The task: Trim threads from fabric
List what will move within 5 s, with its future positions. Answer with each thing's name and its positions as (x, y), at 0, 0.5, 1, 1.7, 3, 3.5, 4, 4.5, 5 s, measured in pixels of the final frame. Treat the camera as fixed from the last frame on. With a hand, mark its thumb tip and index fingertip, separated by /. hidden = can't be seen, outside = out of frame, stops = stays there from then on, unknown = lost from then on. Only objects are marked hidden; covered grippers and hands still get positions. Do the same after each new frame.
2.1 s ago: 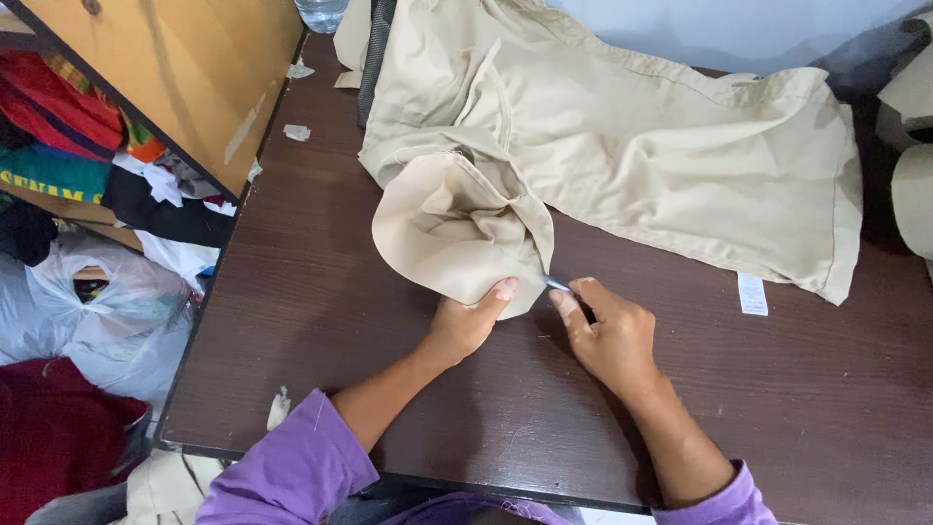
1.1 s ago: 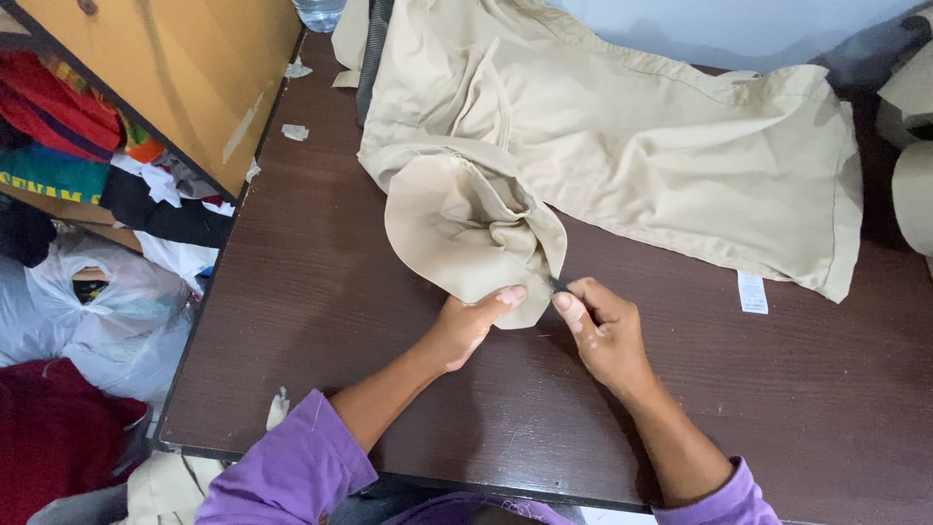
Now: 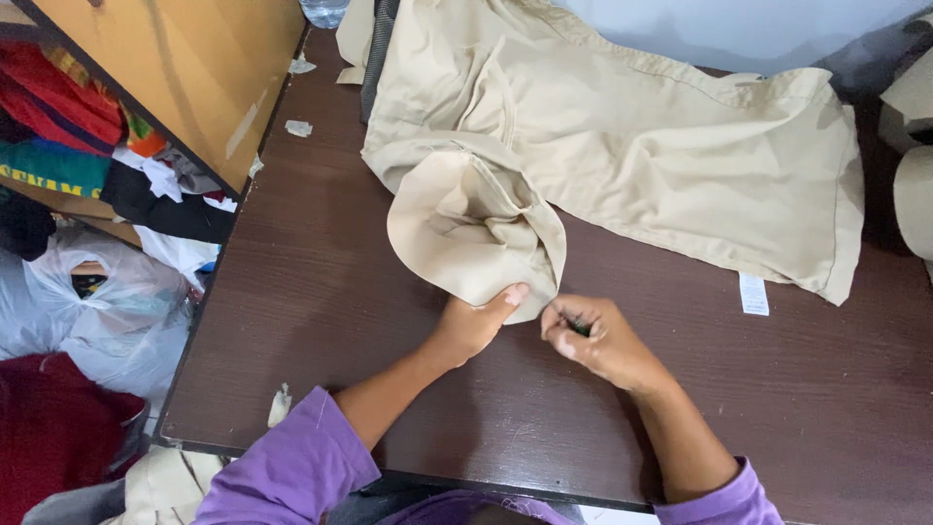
black thread snips: (574, 324) (588, 307) (607, 285) (614, 275) (629, 263) (596, 310) (589, 298) (524, 368) (563, 291)
left hand: (527, 289)/(508, 256) (530, 295)/(519, 267) (476, 235)/(457, 219) (454, 225)/(450, 213) (284, 239)/(266, 229) (517, 283)/(521, 266) (537, 309)/(546, 292) (517, 285)/(525, 272) (512, 279)/(518, 262)
right hand: (545, 326)/(540, 324) (556, 293)/(561, 291) (595, 284)/(589, 283) (605, 282)/(603, 277) (613, 255)/(606, 252) (569, 289)/(565, 269) (556, 294)/(548, 295) (505, 367)/(501, 356) (551, 297)/(560, 285)

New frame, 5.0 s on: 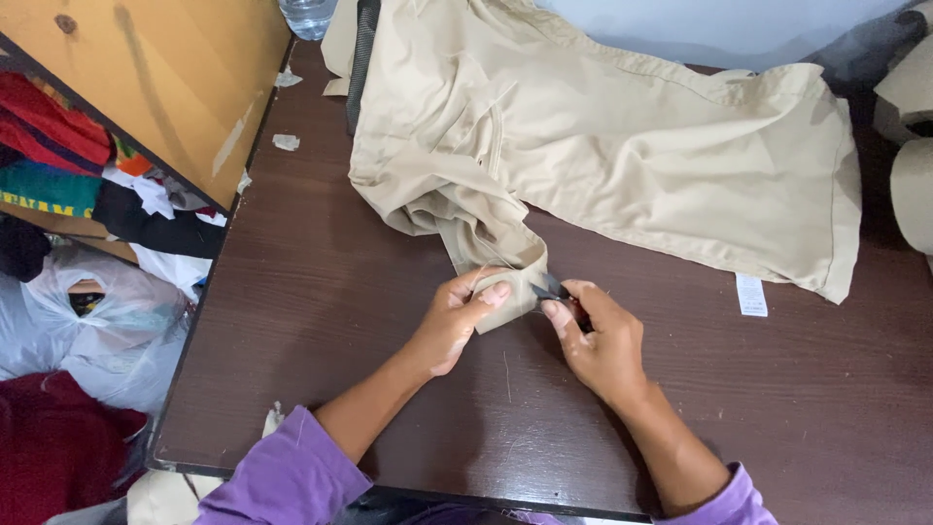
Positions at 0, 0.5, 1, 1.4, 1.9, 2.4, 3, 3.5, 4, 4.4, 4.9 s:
black thread snips: (560, 296) (553, 298) (559, 295) (551, 299) (558, 300) (551, 358) (559, 307) stops
left hand: (508, 285)/(514, 268) (522, 299)/(531, 282) (520, 298)/(530, 283) (525, 300)/(533, 287) (527, 307)/(534, 295) (516, 295)/(528, 287) (510, 290)/(523, 276) (519, 298)/(532, 284) (507, 287)/(519, 278) (515, 295)/(527, 284) (508, 292)/(520, 280)
right hand: (548, 302)/(557, 290) (538, 306)/(551, 293) (544, 302)/(555, 291) (537, 309)/(550, 294) (542, 311)/(552, 296) (531, 361)/(518, 342) (540, 312)/(550, 304) (539, 313)/(546, 314) (546, 310)/(558, 306) stops

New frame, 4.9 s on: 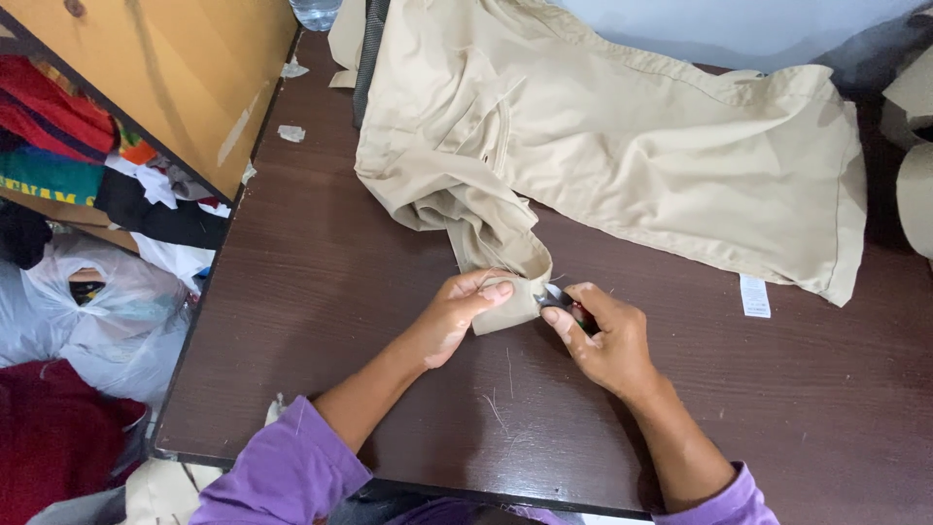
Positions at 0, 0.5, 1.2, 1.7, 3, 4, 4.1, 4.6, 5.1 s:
black thread snips: (563, 302) (564, 308) (572, 305) (592, 327) (566, 310) (566, 310) (566, 310) (589, 310) (598, 321)
left hand: (513, 287)/(525, 275) (521, 294)/(534, 283) (513, 286)/(529, 275) (528, 312)/(545, 302) (513, 284)/(526, 277) (515, 290)/(530, 280) (516, 291)/(530, 281) (521, 298)/(534, 288) (529, 327)/(533, 313)
right hand: (546, 310)/(558, 301) (546, 311)/(552, 307) (552, 306)/(559, 314) (558, 303)/(559, 301) (542, 314)/(552, 310) (544, 312)/(552, 312) (545, 311)/(552, 311) (552, 311)/(564, 293) (564, 300)/(556, 298)

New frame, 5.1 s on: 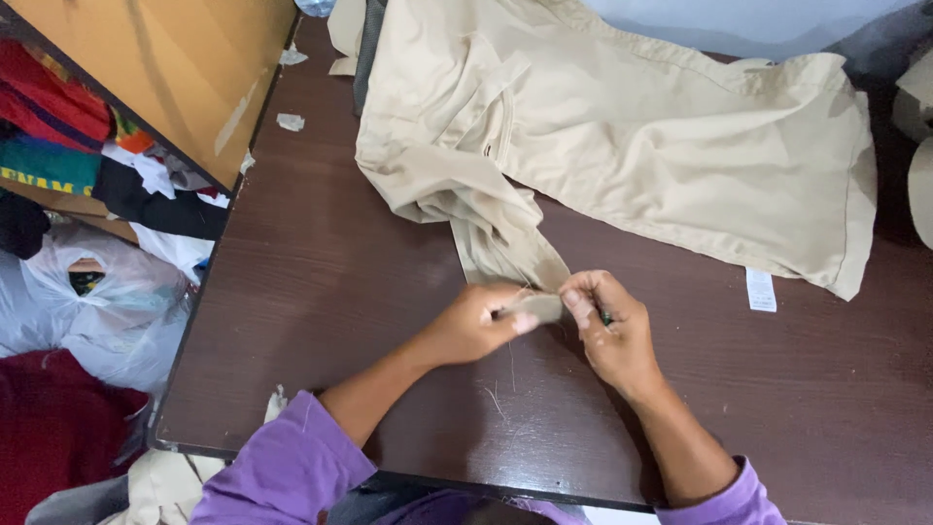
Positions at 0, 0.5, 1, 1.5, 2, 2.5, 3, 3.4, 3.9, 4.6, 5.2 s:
black thread snips: (602, 314) (599, 305) (596, 296) (577, 382) (579, 306) (566, 333) (600, 292) (607, 290) (604, 282) (567, 353) (586, 332)
left hand: (532, 319)/(536, 306) (455, 223)/(466, 211) (521, 295)/(521, 275) (516, 284)/(515, 268) (521, 273)/(520, 263) (501, 257)/(502, 246) (530, 306)/(506, 317) (499, 251)/(549, 291) (526, 284)/(533, 263) (514, 272)/(511, 243) (519, 289)/(518, 258)
right hand: (568, 293)/(560, 290) (465, 443)/(426, 432) (552, 295)/(555, 253) (559, 406)/(534, 407) (537, 298)/(555, 289) (524, 346)/(521, 336) (564, 284)/(555, 277) (566, 293)/(569, 285) (559, 287)/(578, 268) (520, 353)/(517, 351) (547, 326)/(538, 330)

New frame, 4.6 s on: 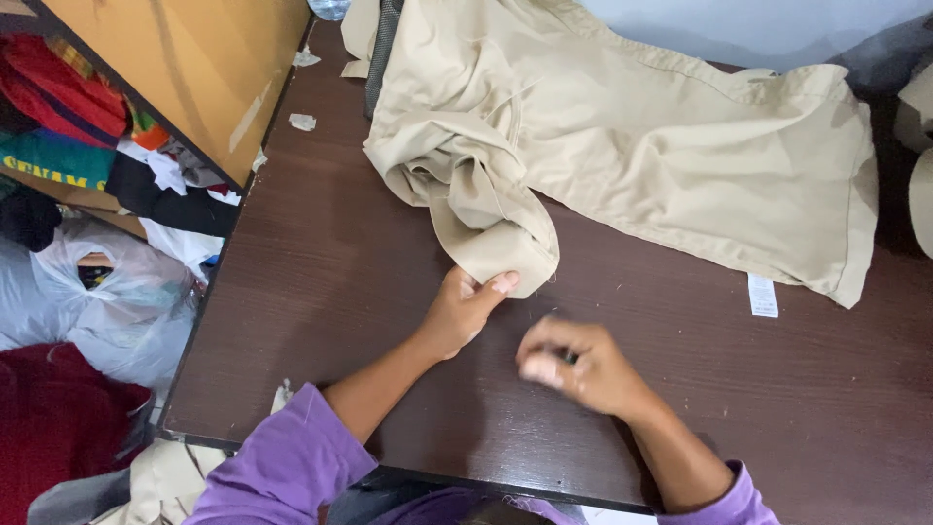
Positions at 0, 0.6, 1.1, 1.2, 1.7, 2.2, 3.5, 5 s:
black thread snips: (569, 356) (587, 335) (578, 282) (579, 284) (577, 288) (573, 292) (566, 350) (560, 311)
left hand: (517, 276)/(514, 247) (522, 293)/(521, 262) (510, 293)/(509, 256) (511, 292)/(509, 253) (513, 294)/(511, 255) (521, 294)/(517, 250) (524, 293)/(520, 261) (518, 298)/(519, 268)
right hand: (522, 354)/(519, 353) (549, 328)/(541, 333) (567, 293)/(580, 272) (567, 294)/(580, 274) (561, 298)/(576, 278) (560, 298)/(570, 284) (529, 362)/(520, 337) (546, 317)/(554, 303)

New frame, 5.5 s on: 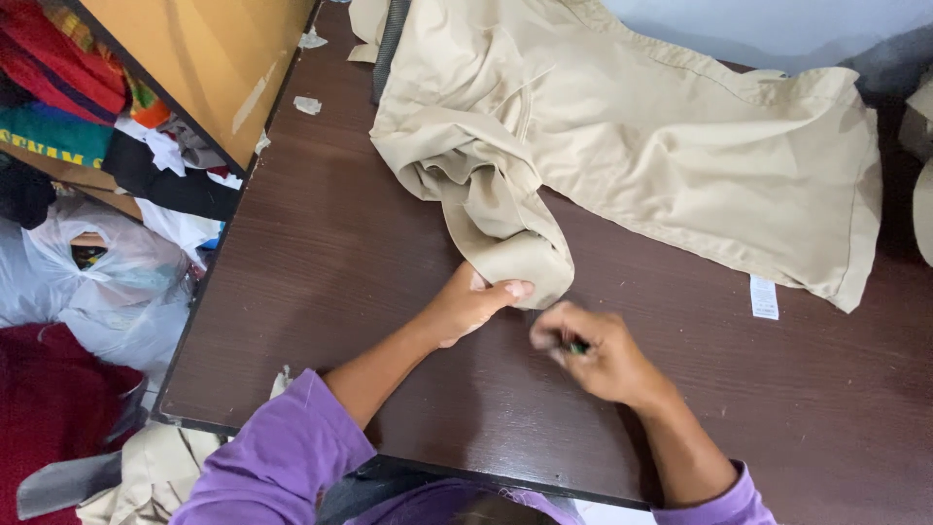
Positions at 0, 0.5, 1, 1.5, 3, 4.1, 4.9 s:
beige trousers: (580, 109) (578, 110) (579, 111) (584, 107) (584, 106) (560, 125) (570, 148)
black thread snips: (574, 344) (611, 281) (607, 287) (604, 293) (582, 298) (615, 268) (644, 265)
left hand: (526, 292)/(532, 263) (507, 261)/(507, 244) (500, 250)/(506, 241) (537, 287)/(533, 251) (534, 297)/(538, 262) (484, 240)/(485, 222) (408, 251)/(468, 269)
right hand: (541, 339)/(540, 328) (599, 282)/(589, 256) (509, 451)/(486, 463) (563, 280)/(569, 276) (565, 308)/(577, 287) (582, 290)/(588, 286) (619, 272)/(618, 273)

